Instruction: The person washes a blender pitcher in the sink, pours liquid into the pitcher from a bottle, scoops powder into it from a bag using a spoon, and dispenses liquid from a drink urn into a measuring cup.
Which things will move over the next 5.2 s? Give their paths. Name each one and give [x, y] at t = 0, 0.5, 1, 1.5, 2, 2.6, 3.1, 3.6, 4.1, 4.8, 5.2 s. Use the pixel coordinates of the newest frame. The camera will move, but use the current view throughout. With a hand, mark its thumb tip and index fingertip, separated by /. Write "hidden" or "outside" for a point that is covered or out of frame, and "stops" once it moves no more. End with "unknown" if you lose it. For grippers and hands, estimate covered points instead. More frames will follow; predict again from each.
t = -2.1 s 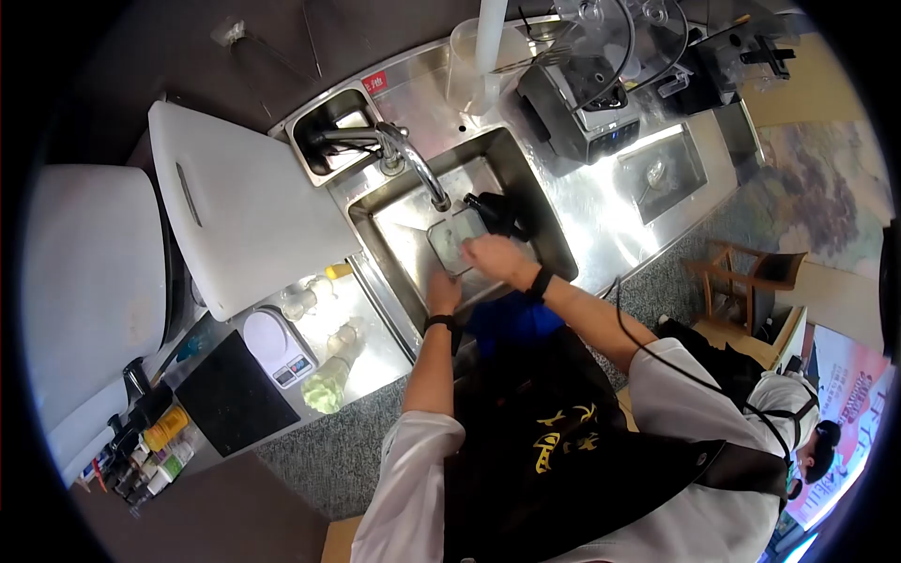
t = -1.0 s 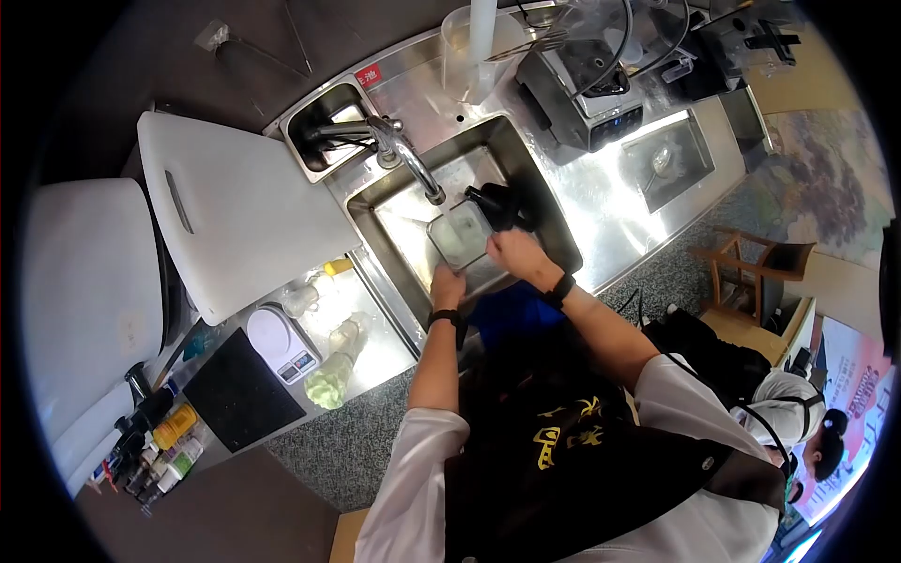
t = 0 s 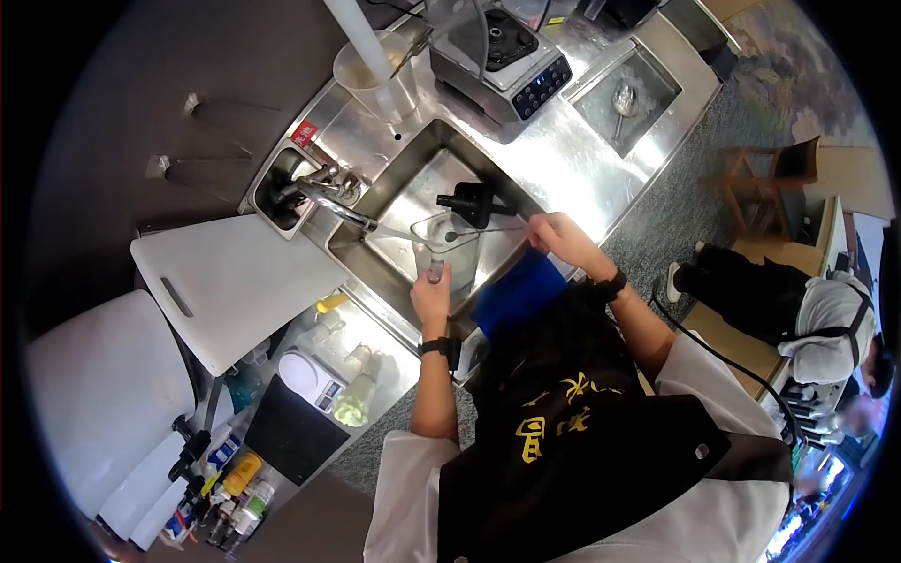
clear blender pitcher: [443, 242] [447, 256] [452, 260] [423, 230] [416, 206] [433, 246] [447, 235] [422, 237] [427, 238] [416, 244] [417, 237]
long thin bar spoon: [489, 231] [512, 222] [519, 226] [528, 234] [531, 233] [526, 221] [468, 258] [433, 255] [439, 231] [325, 136] [393, 54]
left hand: [447, 261]/[437, 270] [440, 229]/[426, 250] [443, 225]/[434, 252] [417, 235]/[425, 252] [422, 229]/[432, 231] [426, 270]/[435, 280] [437, 257]/[453, 273] [419, 265]/[432, 277] [424, 268]/[437, 281] [418, 273]/[433, 288] [413, 265]/[428, 284]
right hand: [531, 216]/[535, 239] [568, 223]/[567, 247] [569, 227]/[569, 251] [580, 231]/[578, 252] [584, 230]/[581, 253] [587, 209]/[581, 234] [483, 243]/[496, 243] [443, 253]/[457, 254] [449, 212]/[468, 213] [346, 114]/[355, 148] outside/[422, 38]

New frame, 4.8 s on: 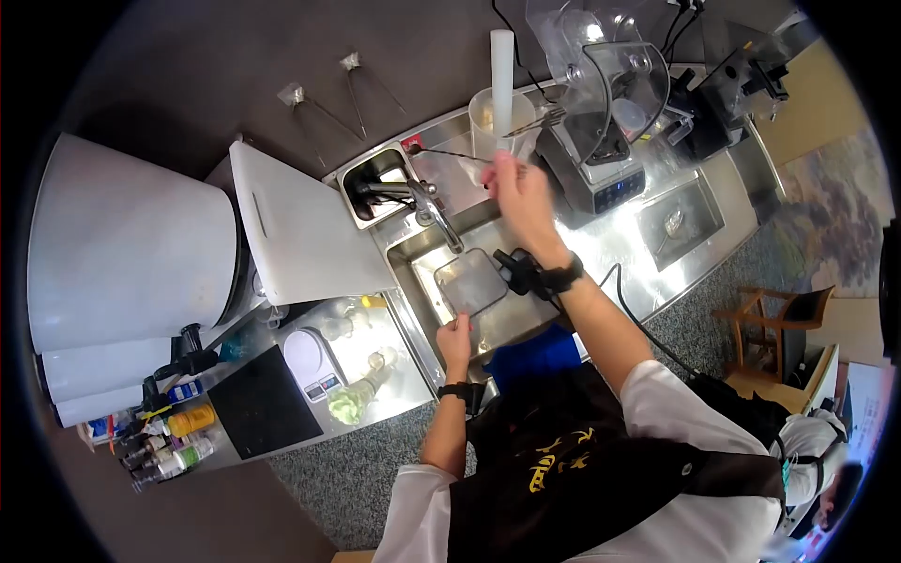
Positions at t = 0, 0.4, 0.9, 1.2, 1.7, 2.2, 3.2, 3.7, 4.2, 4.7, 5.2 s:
clear blender pitcher: [470, 283] [473, 278] [476, 275] [471, 288] [479, 290] [502, 319] [441, 475] [275, 475] [264, 357] [274, 353] [283, 355]
long thin bar spoon: [459, 156] [538, 120] [527, 126] [527, 126] hidden hidden hidden hidden hidden hidden hidden
plastic cup with pale green coating: [351, 403] [351, 403] [351, 403] [351, 403] [351, 403] [351, 403] [351, 403] [351, 403] [351, 403] [357, 393] [333, 436]
left hand: [462, 308]/[469, 327] [461, 300]/[466, 322] [458, 289]/[468, 315] [454, 299]/[462, 325] [488, 289]/[473, 309] [527, 286]/[505, 280] [430, 505]/[444, 504] [291, 512]/[305, 504] [286, 396]/[291, 376] [307, 405]/[304, 390] [283, 480]/[283, 477]
right hand: [501, 150]/[487, 179] [574, 83]/[572, 122] [506, 178]/[501, 188] [451, 214]/[441, 195] [465, 207]/[465, 208] [617, 297]/[611, 298] [521, 361]/[527, 352] [406, 435]/[403, 420] [366, 420]/[366, 384] [348, 408]/[351, 379] [332, 448]/[325, 420]

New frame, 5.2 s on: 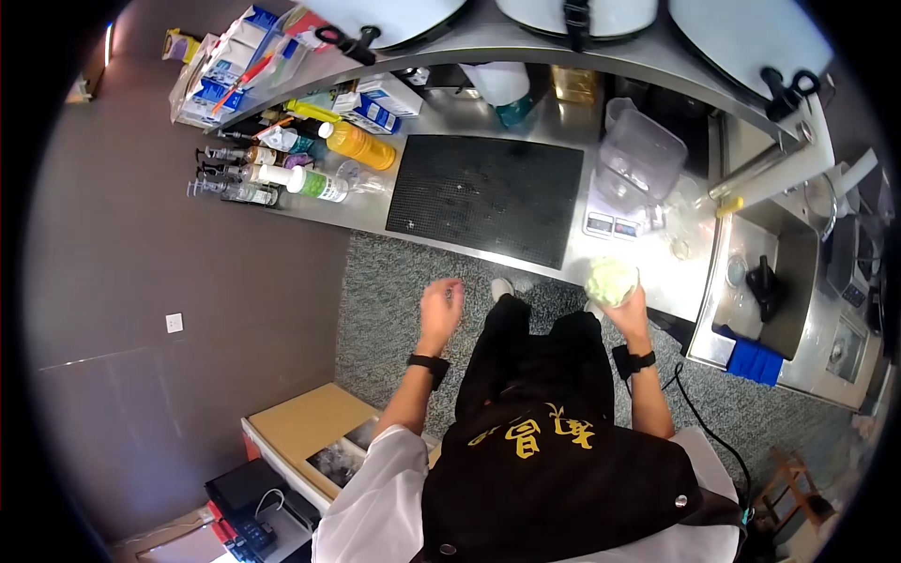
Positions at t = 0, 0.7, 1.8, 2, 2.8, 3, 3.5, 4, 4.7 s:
plastic cup with pale green coating: [611, 281] [371, 214] [344, 184] stops
empty clear plastic cup: [360, 177] [355, 176] [292, 190] [289, 189] hidden hidden hidden hidden hidden
bottle of yellow syrup: [360, 146] [360, 146] [360, 146] [360, 147] [432, 181] [490, 230] [563, 281] [568, 254] [543, 145]
white bottle cap: [327, 131] [327, 131] [327, 131] [326, 129] [366, 171] [458, 242] [618, 293] [721, 258] [709, 262]
left hand: [459, 284]/[457, 280] [359, 175]/[332, 160] [308, 190]/[277, 179] [296, 201]/[264, 186] [441, 208]/[420, 156] [484, 270]/[507, 214] [556, 319]/[608, 266] [572, 294]/[607, 233] [548, 163]/[557, 118]
right hand: [592, 292]/[614, 259] [366, 228]/[380, 197] [344, 146]/[356, 149] [318, 136]/[339, 122] [356, 176]/[395, 179] [444, 250]/[491, 224] [624, 331]/[639, 288] [704, 281]/[716, 238] [704, 267]/[708, 251]

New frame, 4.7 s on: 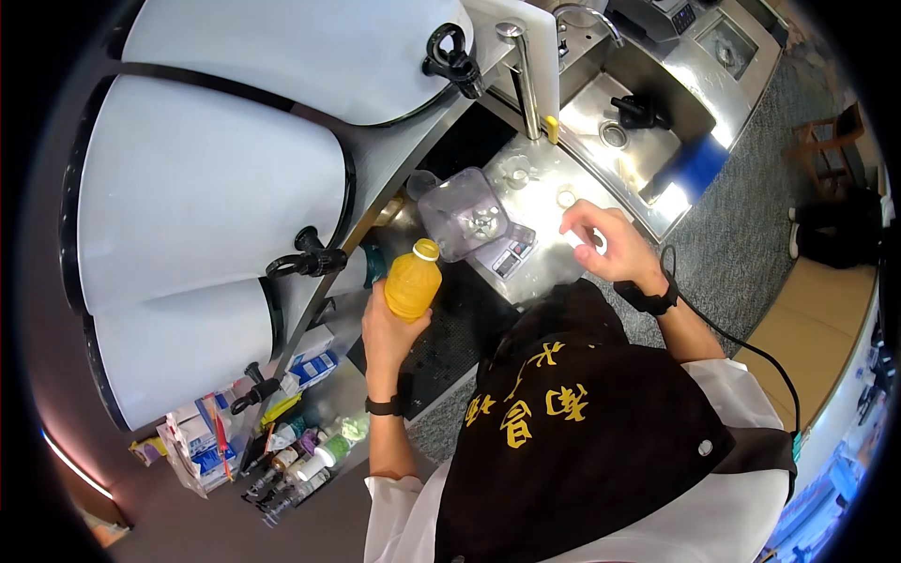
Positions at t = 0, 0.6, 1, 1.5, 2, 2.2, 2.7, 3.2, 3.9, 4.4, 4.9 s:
bottle of yellow syrup: [412, 283] [407, 281] [411, 278] [409, 277] [411, 279] [413, 278] [414, 274] [412, 276] [422, 290] [448, 330] [461, 409]
white bottle cap: [576, 239] [574, 242] [574, 239] [567, 245] [566, 241] [564, 242] [559, 239] [555, 226] [435, 261] [432, 341] [400, 471]
left hand: [426, 307]/[393, 277] [416, 305]/[386, 270] [424, 299]/[392, 266] [417, 303]/[386, 269] [415, 303]/[386, 266] [419, 301]/[388, 265] [428, 296]/[394, 258] [428, 297]/[394, 261] [439, 313]/[404, 277] [464, 352]/[425, 322] [475, 431]/[447, 380]
right hand: [576, 251]/[567, 229] [573, 253]/[567, 233] [573, 252]/[568, 230] [567, 255]/[563, 234] [567, 252]/[563, 233] [566, 253]/[561, 232] [562, 253]/[556, 226] [563, 244]/[553, 215] [458, 263]/[427, 236] [465, 313]/[433, 301] [454, 412]/[422, 432]

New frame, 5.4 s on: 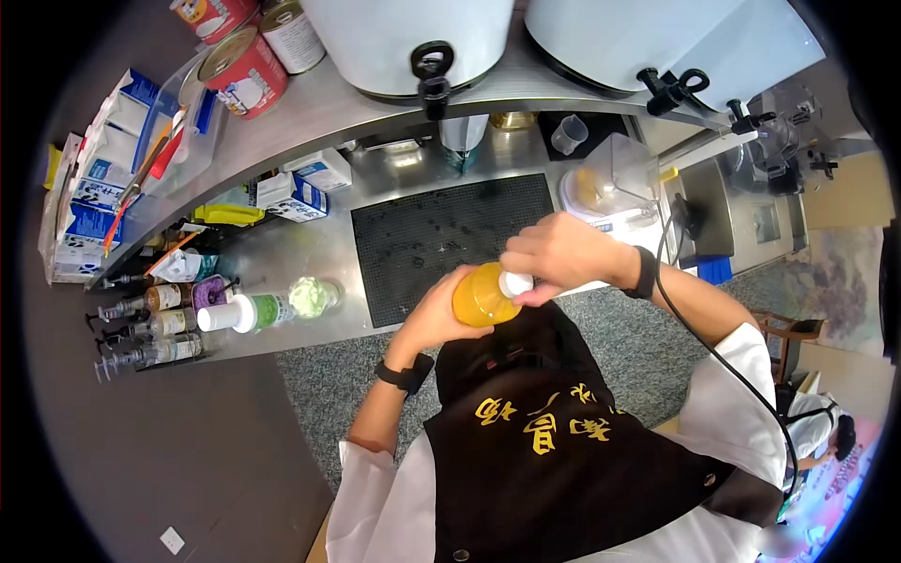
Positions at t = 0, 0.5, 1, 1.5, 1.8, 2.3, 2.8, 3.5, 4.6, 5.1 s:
bottle of yellow syrup: [484, 296] [421, 237] [378, 216] [383, 222] stops
white bottle cap: [515, 283] [418, 208] [366, 204] stops
white and teal powder bag: [462, 138] [462, 138] [458, 144] [479, 151] [508, 178] [488, 197] [483, 200] [511, 200] [529, 193] [522, 191]
metal measuring spoon: hidden hidden hidden hidden [519, 179] [529, 202] [560, 175] [582, 177] [603, 190] [624, 194]
left hand: [490, 325]/[483, 269] [444, 244]/[401, 219] [411, 215]/[358, 210] [398, 293]/[372, 288] [484, 273]/[442, 234] [517, 230]/[493, 192] [520, 230]/[488, 195] [548, 222]/[531, 194] [561, 221]/[533, 182] [561, 224]/[537, 183]
right hand: [519, 297]/[524, 260] [418, 209]/[456, 211] [457, 120]/[476, 124] [495, 130]/[499, 131] [514, 190]/[526, 205] [531, 220]/[538, 236] [573, 187]/[583, 187] [596, 179]/[592, 181] [635, 194]/[623, 202] [653, 203]/[640, 206]

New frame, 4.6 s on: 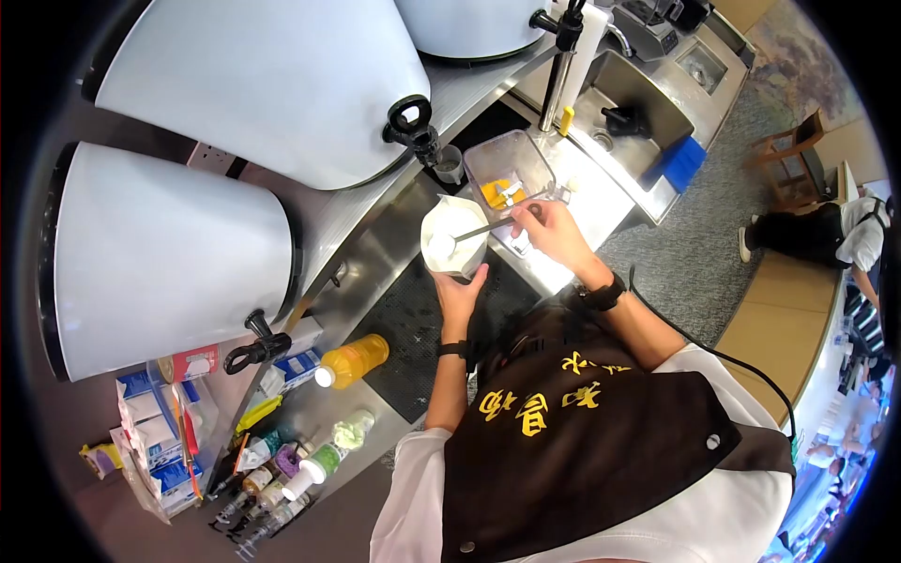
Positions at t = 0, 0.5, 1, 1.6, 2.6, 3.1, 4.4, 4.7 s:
metal measuring spoon: [483, 229] [505, 216] [515, 209] [521, 187] [546, 178] [544, 169] [476, 243] [481, 237]
right hand: [515, 209]/[513, 221] [541, 199]/[532, 211] [555, 190]/[546, 202] [574, 170]/[563, 180] [575, 194]/[572, 181] [589, 161]/[581, 165] [484, 224]/[485, 222] [500, 207]/[507, 221]

